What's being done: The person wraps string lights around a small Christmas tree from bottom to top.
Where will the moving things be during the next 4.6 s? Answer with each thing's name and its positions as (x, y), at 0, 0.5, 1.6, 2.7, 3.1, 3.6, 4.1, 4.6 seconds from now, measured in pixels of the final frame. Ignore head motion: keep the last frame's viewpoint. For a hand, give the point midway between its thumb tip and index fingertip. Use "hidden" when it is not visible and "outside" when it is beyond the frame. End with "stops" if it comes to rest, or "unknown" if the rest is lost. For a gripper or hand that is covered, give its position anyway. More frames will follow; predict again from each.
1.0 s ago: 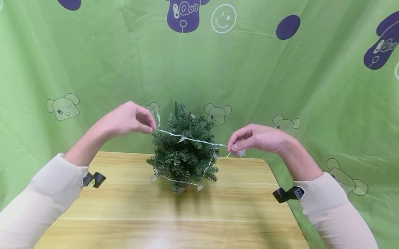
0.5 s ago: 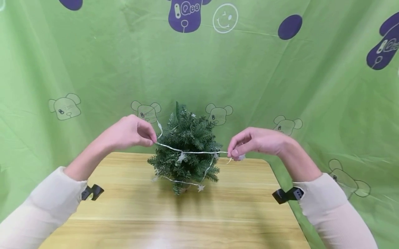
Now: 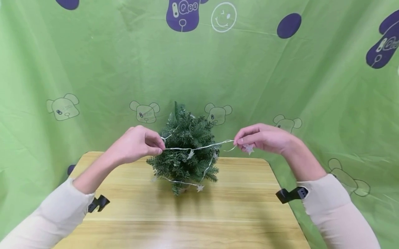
left hand: (173, 152) (182, 157) (186, 131) stops
right hand: (247, 145) (257, 146) (252, 140) (236, 126) (231, 117) (219, 110) (211, 115) (211, 118)

